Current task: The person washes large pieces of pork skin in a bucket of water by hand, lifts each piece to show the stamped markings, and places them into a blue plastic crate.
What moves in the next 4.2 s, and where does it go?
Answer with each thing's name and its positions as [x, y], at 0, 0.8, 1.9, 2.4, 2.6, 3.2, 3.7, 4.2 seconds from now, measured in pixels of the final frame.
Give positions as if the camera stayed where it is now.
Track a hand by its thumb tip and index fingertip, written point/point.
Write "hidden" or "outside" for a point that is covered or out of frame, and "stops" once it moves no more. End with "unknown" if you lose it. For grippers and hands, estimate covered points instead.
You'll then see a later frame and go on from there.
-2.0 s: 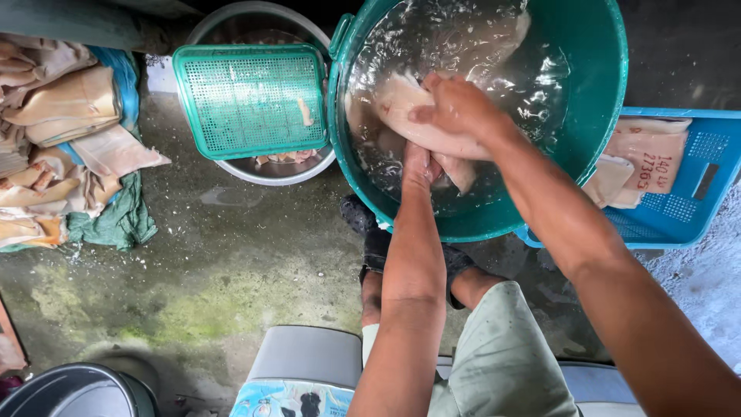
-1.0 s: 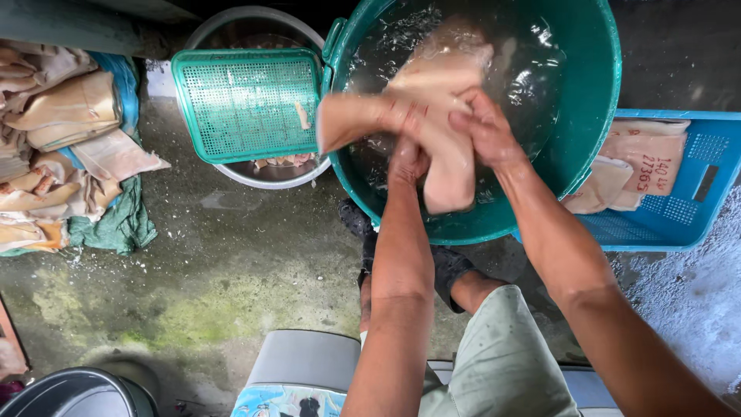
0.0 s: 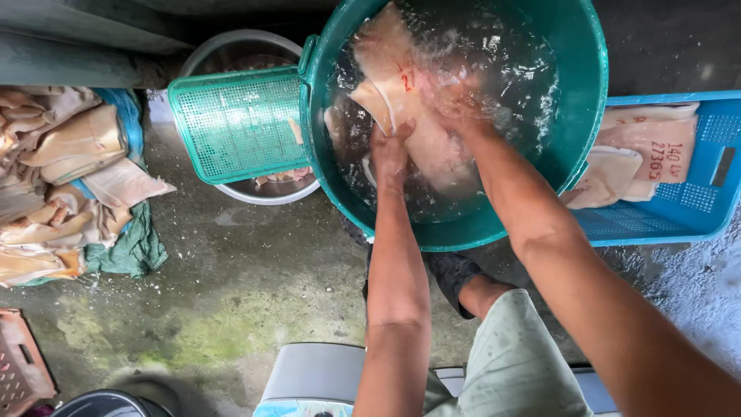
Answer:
stamped pork skin sheets: [411, 104] [428, 110] [399, 109] [427, 83] [418, 83] [402, 99] [421, 88] [464, 91]
left hand: [413, 123]/[402, 110] [423, 108]/[398, 108] [384, 117]/[406, 111] [395, 117]/[416, 110] [386, 111]/[417, 108] [378, 107]/[410, 98] [417, 126]/[404, 111] [432, 163]/[412, 102]
right hand: [428, 83]/[432, 70] [485, 61]/[460, 63] [461, 101]/[444, 87] [412, 118]/[415, 90] [415, 132]/[425, 95] [399, 126]/[431, 96] [452, 112]/[454, 106] [537, 155]/[554, 86]

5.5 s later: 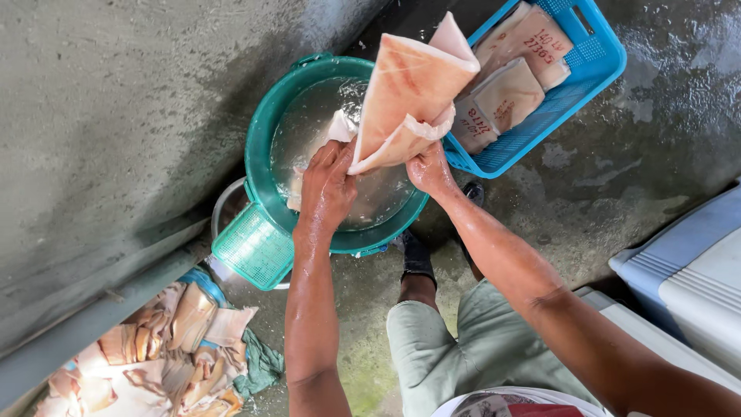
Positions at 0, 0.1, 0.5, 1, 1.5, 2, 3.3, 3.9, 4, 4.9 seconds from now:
stamped pork skin sheets: [408, 98] [424, 96] [529, 67] [551, 75] [496, 94] [489, 88] [456, 98] stops
stamped pork skin sheets: hidden hidden [318, 175] [318, 175] [318, 175] [318, 175] [352, 173] [352, 170] [353, 171] [327, 175]
left hand: [349, 173]/[361, 134] [357, 168]/[375, 128] [442, 122]/[482, 68] [516, 76]/[552, 34] [479, 99]/[496, 71] [478, 111]/[489, 91] [331, 174]/[356, 166] [345, 183]/[345, 184] [346, 181]/[349, 181] [328, 178]/[313, 185]
right hand: [406, 146]/[393, 138] [416, 145]/[403, 139] [476, 130]/[467, 120] [518, 114]/[534, 93] [491, 120]/[504, 114] [486, 114]/[516, 101] [360, 180]/[353, 170] [332, 120]/[335, 107] [331, 123]/[332, 112] [386, 152]/[385, 151]

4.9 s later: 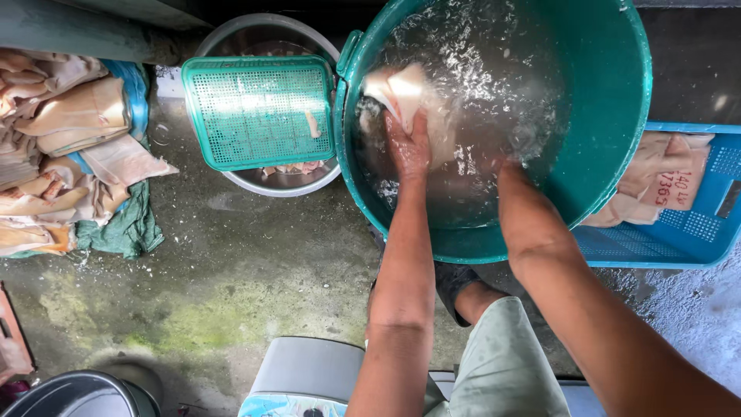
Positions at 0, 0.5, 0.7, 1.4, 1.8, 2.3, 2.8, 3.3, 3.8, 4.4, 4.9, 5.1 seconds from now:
stamped pork skin sheets: [408, 104] [414, 121] [423, 116] [418, 120] [424, 112] [428, 117] [419, 116] [447, 108] [452, 103] [428, 108] [456, 94] [517, 82]
left hand: [419, 114]/[385, 101] [409, 114]/[380, 106] [420, 116]/[405, 104] [422, 113]/[400, 104] [432, 110]/[412, 102] [435, 117]/[423, 107] [420, 113]/[398, 104] [408, 122]/[417, 116] [409, 103]/[438, 98] [422, 114]/[414, 111] [450, 132]/[431, 97] [480, 145]/[478, 116]
right hand: [473, 135]/[471, 132] [490, 127]/[488, 122] [495, 119]/[495, 91] [435, 111]/[447, 98] [489, 108]/[493, 114] [453, 130]/[453, 134] [523, 99]/[522, 101] [516, 106]/[506, 91] [454, 133]/[441, 114] [450, 111]/[437, 118] [487, 135]/[492, 87] [541, 159]/[560, 101]

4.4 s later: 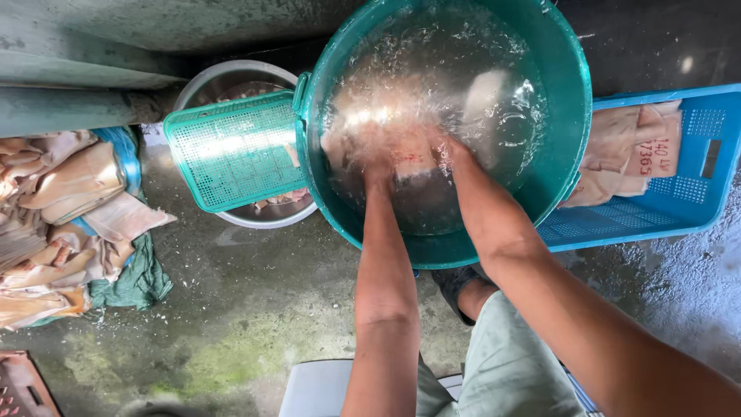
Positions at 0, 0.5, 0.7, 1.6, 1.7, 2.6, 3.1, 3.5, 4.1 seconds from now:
stamped pork skin sheets: [391, 125] [396, 117] [436, 105] [452, 114] [436, 149] [478, 121] [491, 146] [661, 211] [512, 228]
left hand: [381, 134]/[377, 131] [393, 153]/[371, 123] [409, 165]/[403, 138] [426, 159]/[403, 129] [438, 147]/[419, 120] [443, 153]/[433, 107] [472, 156]/[473, 113] [664, 221]/[705, 177] [515, 217]/[520, 206]
right hand: [412, 125]/[404, 133] [428, 150]/[424, 105] [465, 169]/[469, 113] [477, 169]/[480, 130] [473, 147]/[465, 120] [494, 161]/[504, 121] [497, 177]/[512, 141] [617, 242]/[639, 218] [506, 245]/[514, 238]

